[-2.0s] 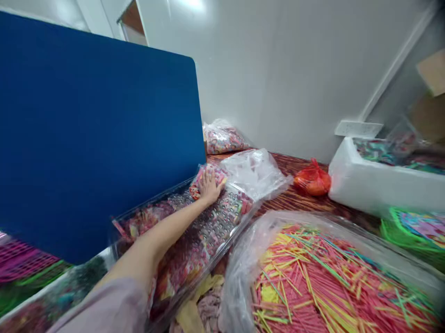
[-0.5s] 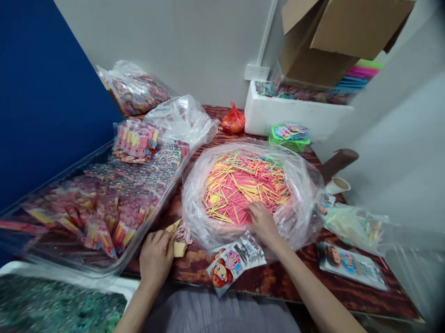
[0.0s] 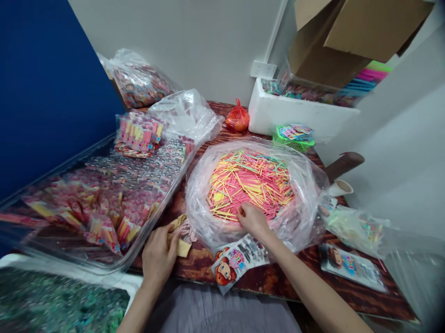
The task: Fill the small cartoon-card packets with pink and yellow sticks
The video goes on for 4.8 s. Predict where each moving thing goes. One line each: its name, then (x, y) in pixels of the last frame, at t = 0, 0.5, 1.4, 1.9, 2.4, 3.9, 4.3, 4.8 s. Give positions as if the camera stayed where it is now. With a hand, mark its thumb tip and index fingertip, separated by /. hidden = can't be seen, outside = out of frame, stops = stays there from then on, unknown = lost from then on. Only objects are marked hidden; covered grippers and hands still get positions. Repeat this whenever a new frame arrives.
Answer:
cartoon-card packet: (230, 265) (230, 265) (230, 265) (230, 265) (230, 265) (228, 243) (223, 245) (215, 251)
small bunch of pink sticks: hidden hidden (251, 204) (268, 225) hidden (264, 227) (265, 226) (250, 213)
left hand: (180, 233)/(175, 228) (179, 233)/(177, 230) (178, 233)/(177, 230) (186, 231)/(177, 217) (279, 247)/(281, 221) (222, 217)/(221, 225) (220, 226)/(218, 229) (216, 231)/(220, 232)
right hand: (240, 213)/(240, 216) (245, 207)/(242, 207) (250, 196)/(247, 200) (265, 226)/(261, 230) (266, 229)/(260, 225) (263, 228)/(259, 229) (263, 226)/(259, 227) (252, 216)/(248, 217)

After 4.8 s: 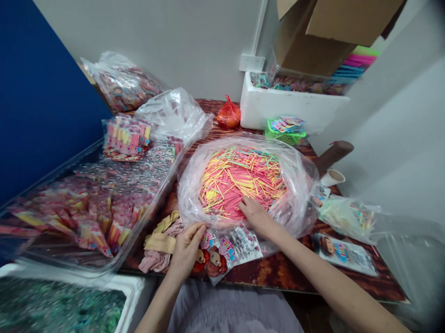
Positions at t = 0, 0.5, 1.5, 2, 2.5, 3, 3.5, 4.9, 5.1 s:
cartoon-card packet: (203, 248) (212, 250) (211, 257) (205, 249) (191, 218) (192, 217) (191, 218) (195, 223) (195, 223)
small bunch of pink sticks: (242, 209) (248, 202) (225, 221) (214, 229) hidden hidden hidden hidden hidden
small bunch of pink sticks: hidden hidden hidden hidden hidden hidden (235, 209) (260, 224) (260, 224)
left hand: (205, 228)/(210, 229) (213, 230)/(220, 231) (215, 233)/(222, 231) (205, 231)/(210, 228) (188, 218)/(188, 212) (186, 218)/(184, 208) (185, 219)/(184, 209) (233, 244)/(233, 229) (231, 240)/(229, 229)
right hand: (244, 211)/(240, 212) (245, 196)/(244, 195) (227, 215)/(224, 215) (224, 219)/(220, 212) (240, 208)/(234, 205) (235, 208)/(233, 208) (235, 206)/(234, 207) (257, 223)/(252, 226) (257, 224)/(253, 226)

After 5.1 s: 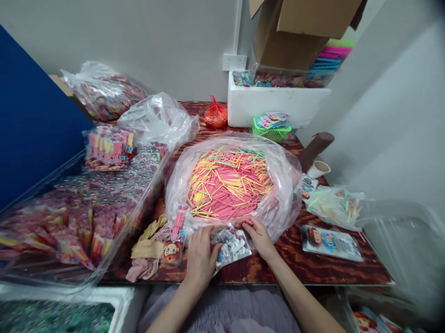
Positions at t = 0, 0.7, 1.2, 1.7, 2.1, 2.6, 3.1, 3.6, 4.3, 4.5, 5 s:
cartoon-card packet: (218, 252) (208, 252) (199, 246) (193, 243) (192, 245) (194, 245) (195, 246) (195, 247) (196, 250) stops
small bunch of pink sticks: (246, 222) (248, 223) (248, 223) (241, 212) (235, 213) (237, 217) (236, 219) (237, 219) (236, 209) (232, 208) (246, 219)
left hand: (219, 241)/(217, 230) (209, 233)/(212, 237) (197, 227)/(195, 227) (188, 230)/(192, 226) (186, 233)/(191, 230) (189, 233)/(194, 230) (190, 234)/(194, 230) (191, 236)/(196, 233) (189, 236)/(194, 233) (189, 237)/(193, 235) (192, 238)/(197, 235)
right hand: (243, 223)/(240, 225) (243, 224)/(240, 225) (243, 224)/(240, 224) (239, 213)/(237, 214) (233, 215)/(230, 218) (233, 217)/(231, 220) (232, 219)/(230, 221) (232, 220)/(230, 222) (233, 209)/(232, 210) (229, 209)/(228, 211) (241, 217)/(239, 220)

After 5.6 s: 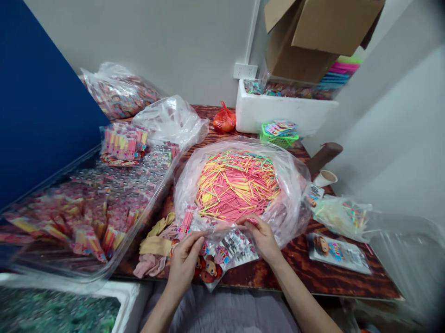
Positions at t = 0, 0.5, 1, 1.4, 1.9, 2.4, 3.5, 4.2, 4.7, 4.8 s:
cartoon-card packet: (202, 253) (201, 255) (203, 255) (205, 258) (205, 259) (204, 258) (188, 230) (187, 224) (185, 217) (190, 215)
small bunch of pink sticks: (249, 221) (243, 224) (243, 224) (246, 212) (222, 217) (205, 238) hidden hidden hidden hidden
left hand: (203, 239)/(208, 237) (202, 240)/(208, 239) (202, 240)/(208, 239) (205, 242)/(211, 241) (204, 242)/(211, 241) (201, 242)/(208, 239) (182, 220)/(181, 212) (182, 220)/(181, 212) (184, 215)/(176, 201) (196, 213)/(191, 198)
right hand: (245, 221)/(241, 224) (238, 226)/(234, 228) (238, 224)/(234, 227) (241, 211)/(238, 211) (219, 214)/(216, 217) (214, 224)/(210, 229) (238, 215)/(236, 216) (238, 207)/(235, 210) (240, 205)/(239, 211) (239, 207)/(240, 214)

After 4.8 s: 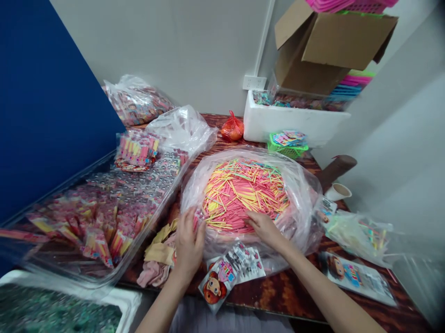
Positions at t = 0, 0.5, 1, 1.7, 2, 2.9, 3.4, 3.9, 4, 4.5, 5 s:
cartoon-card packet: (197, 223) (187, 240) stops
cartoon-card packet: (218, 282) (218, 282) (218, 282) (218, 282) (227, 275) (212, 272) (207, 278) (215, 272) (216, 273) (214, 281) (213, 278)
small bunch of pink sticks: (248, 221) (249, 218) (252, 218) (259, 231) (258, 232) (255, 234) (256, 235) (254, 219) (245, 219) (233, 217) (230, 232)
left hand: (204, 222)/(199, 206) (247, 217)/(244, 197) (239, 223)/(238, 206) (231, 258)/(227, 241) (226, 254)/(226, 258) (216, 237)/(213, 252) (209, 245)/(207, 253) (217, 249)/(220, 255) (217, 249)/(220, 254) (218, 251)/(221, 257) (218, 251)/(218, 253)
right hand: (246, 218)/(247, 225) (249, 218)/(246, 223) (253, 217)/(248, 220) (255, 233)/(251, 235) (255, 233)/(250, 235) (253, 233)/(248, 236) (252, 233)/(248, 235) (252, 216)/(249, 217) (246, 213)/(243, 213) (237, 210)/(232, 211) (226, 230)/(220, 233)

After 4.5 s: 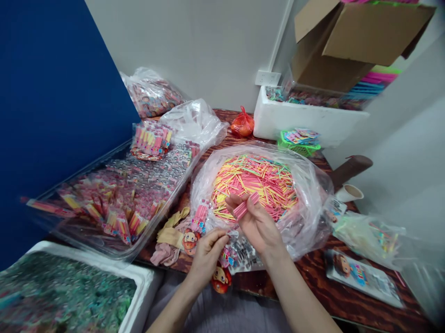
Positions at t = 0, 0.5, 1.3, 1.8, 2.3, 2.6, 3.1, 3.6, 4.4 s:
cartoon-card packet: (223, 264) (221, 261) (218, 255) (204, 252) (202, 217) (203, 216) (202, 216) (202, 220) (195, 230)
small bunch of pink sticks: (245, 205) (241, 220) (225, 241) hidden hidden hidden hidden hidden hidden
small bunch of pink sticks: hidden hidden hidden hidden hidden hidden (251, 209) (258, 208) (267, 226)
left hand: (227, 237)/(230, 244) (227, 238)/(227, 240) (221, 234)/(226, 232) (206, 232)/(209, 230) (201, 210)/(198, 203) (200, 211)/(198, 203) (199, 211)/(199, 204) (195, 209)/(194, 199) (263, 236)/(262, 210)
right hand: (250, 199)/(244, 200) (237, 217)/(231, 220) (233, 230)/(227, 232) (231, 232)/(225, 227) (246, 217)/(243, 217) (243, 218)/(241, 217) (252, 210)/(249, 211) (256, 209)/(257, 211) (263, 228)/(261, 232)

